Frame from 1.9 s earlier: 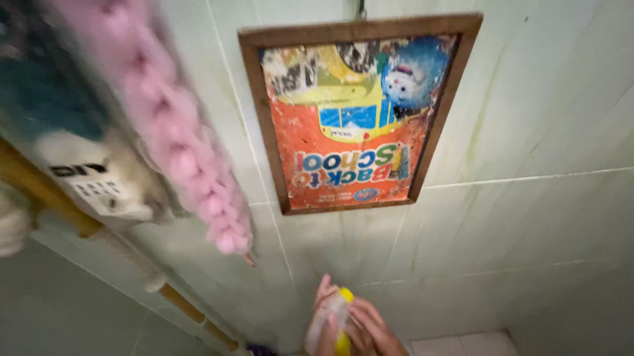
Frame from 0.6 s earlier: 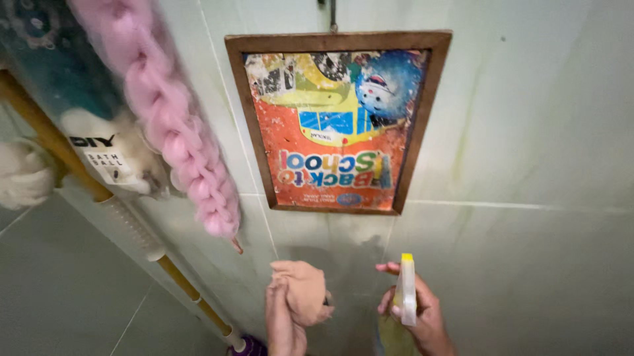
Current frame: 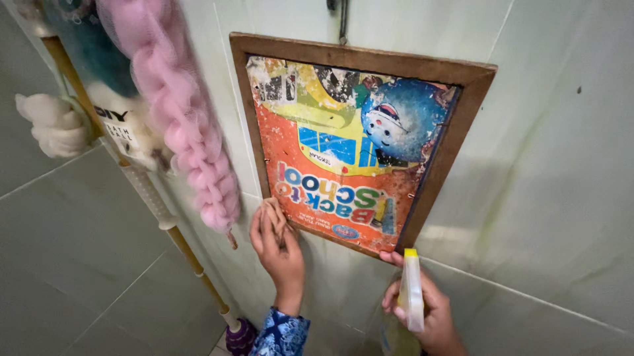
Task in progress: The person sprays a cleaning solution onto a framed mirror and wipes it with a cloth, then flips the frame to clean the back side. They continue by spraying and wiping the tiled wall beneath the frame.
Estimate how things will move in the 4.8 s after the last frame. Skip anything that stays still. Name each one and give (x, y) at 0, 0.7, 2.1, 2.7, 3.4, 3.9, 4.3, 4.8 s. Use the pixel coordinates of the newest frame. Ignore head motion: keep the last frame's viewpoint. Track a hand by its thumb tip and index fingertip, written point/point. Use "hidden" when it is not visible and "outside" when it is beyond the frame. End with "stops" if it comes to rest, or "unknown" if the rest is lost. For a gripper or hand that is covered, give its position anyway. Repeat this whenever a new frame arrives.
spray bottle with yellow nozzle: (405, 311) (414, 310) (422, 310) (428, 316) (434, 321) (435, 327) (419, 331) (351, 298)
peach cloth: (274, 218) (270, 224) (327, 246) (346, 255) (338, 249) (374, 260) (346, 264) (238, 235)
left hand: (284, 229)/(266, 208) (283, 231)/(262, 213) (334, 262)/(322, 237) (349, 270)/(343, 248) (343, 269)/(336, 242) (373, 280)/(377, 261) (347, 281)/(349, 262) (242, 237)/(207, 231)
right hand: (393, 307)/(398, 256) (398, 306)/(391, 255) (415, 304)/(397, 250) (424, 312)/(393, 256) (425, 313)/(397, 262) (418, 321)/(418, 263) (399, 330)/(391, 283) (345, 298)/(334, 247)

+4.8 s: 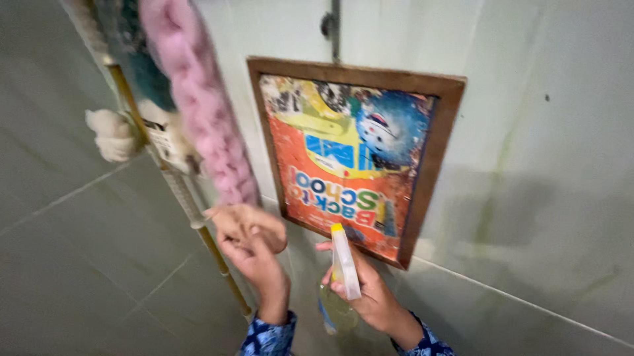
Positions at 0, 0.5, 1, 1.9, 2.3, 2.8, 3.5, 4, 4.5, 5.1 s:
spray bottle with yellow nozzle: (340, 285) (327, 248) (328, 233) (314, 238) (317, 241) (315, 241) (324, 254) (325, 262) (330, 267) (406, 291)
peach cloth: (250, 225) (238, 58) (253, 116) (251, 126) (273, 196) (269, 158) (281, 194) (277, 187) (280, 211) (330, 156)
left hand: (253, 228)/(224, 221) (244, 91)/(225, 47) (257, 138)/(249, 113) (252, 137)/(246, 117) (276, 207)/(273, 191) (269, 171)/(268, 151) (275, 207)/(275, 185) (277, 201)/(279, 185) (274, 227)/(278, 208) (325, 169)/(324, 149)
right hand: (332, 283)/(329, 240) (318, 226)/(299, 196) (320, 227)/(306, 197) (312, 217)/(301, 189) (316, 214)/(308, 187) (312, 218)/(308, 188) (312, 236)/(315, 211) (315, 241)/(321, 215) (326, 249)/(342, 219) (410, 274)/(419, 238)

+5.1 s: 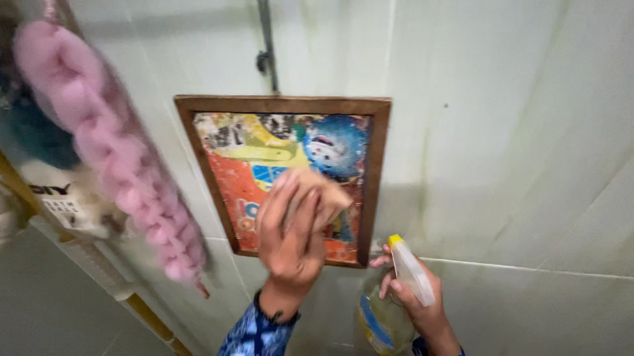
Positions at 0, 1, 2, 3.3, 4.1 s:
spray bottle with yellow nozzle: (394, 299) (465, 294) (433, 305) (432, 311) (490, 329)
peach cloth: (317, 195) (389, 199) (342, 263) (416, 253) (363, 234)
left hand: (312, 208)/(313, 191) (386, 217)/(395, 192) (332, 271)/(325, 249) (406, 270)/(419, 248) (350, 240)/(346, 211)
right hand: (395, 282)/(390, 247) (462, 275)/(438, 243) (422, 292)/(405, 258) (421, 287)/(403, 261) (444, 289)/(422, 254)

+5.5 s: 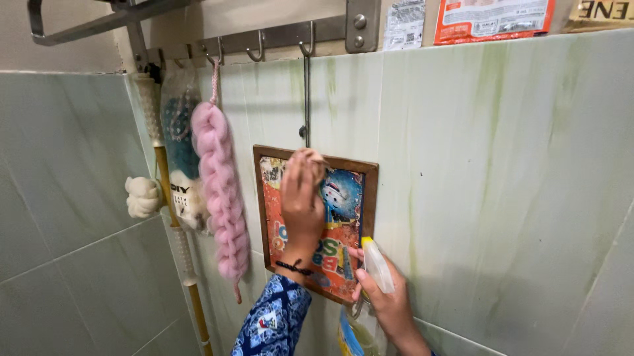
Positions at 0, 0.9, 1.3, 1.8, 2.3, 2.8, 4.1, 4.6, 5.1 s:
spray bottle with yellow nozzle: (366, 307) (337, 287) (333, 281) (334, 283) (335, 290) (344, 298) (346, 301) (351, 302) (348, 310)
peach cloth: (311, 165) (289, 171) (269, 156) (282, 159) (307, 168) (275, 160) (319, 166) (262, 161) (300, 187)
left hand: (306, 188)/(311, 158) (289, 191)/(287, 164) (268, 173)/(264, 146) (279, 175)/(281, 153) (307, 177)/(309, 158) (277, 179)/(278, 158) (308, 183)/(319, 156) (268, 180)/(262, 155) (297, 210)/(298, 181)
right hand: (360, 271)/(358, 250) (327, 261)/(332, 239) (327, 257)/(332, 239) (329, 259)/(334, 240) (326, 262)/(329, 242) (328, 266)/(329, 244) (338, 275)/(338, 254) stops

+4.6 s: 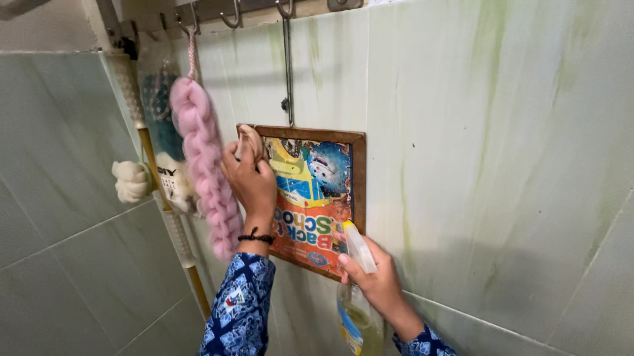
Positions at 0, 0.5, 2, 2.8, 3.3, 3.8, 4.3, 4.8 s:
spray bottle with yellow nozzle: (358, 287) (355, 294) hidden outside outside outside outside outside
peach cloth: (250, 141) (293, 168) outside outside outside outside outside outside
left hand: (258, 163)/(249, 135) (293, 193)/(290, 161) outside outside outside outside outside outside
right hand: (343, 257)/(340, 236) (345, 260)/(341, 239) outside outside outside outside outside outside

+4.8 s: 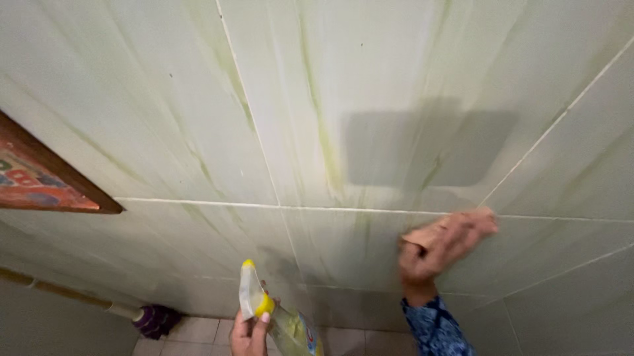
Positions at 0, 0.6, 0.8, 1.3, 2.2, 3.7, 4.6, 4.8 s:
spray bottle with yellow nozzle: (272, 314) (254, 335) (256, 341) (260, 341) (253, 354) outside (295, 345) (299, 350)
peach cloth: (441, 230) (376, 219) (348, 205) (296, 253) (341, 248) (295, 220) (377, 244) (426, 252)
left hand: (267, 312)/(260, 292) (243, 322)/(236, 307) (247, 327)/(238, 315) (251, 332)/(241, 319) (248, 336)/(228, 315) (254, 345)/(244, 319) (297, 327)/(284, 305) (300, 330)/(285, 309)
right hand: (421, 237)/(458, 216) (363, 240)/(360, 225) (332, 232)/(330, 212) (313, 274)/(295, 260) (349, 267)/(335, 255) (297, 245)/(286, 228) (368, 252)/(380, 236) (414, 252)/(447, 238)

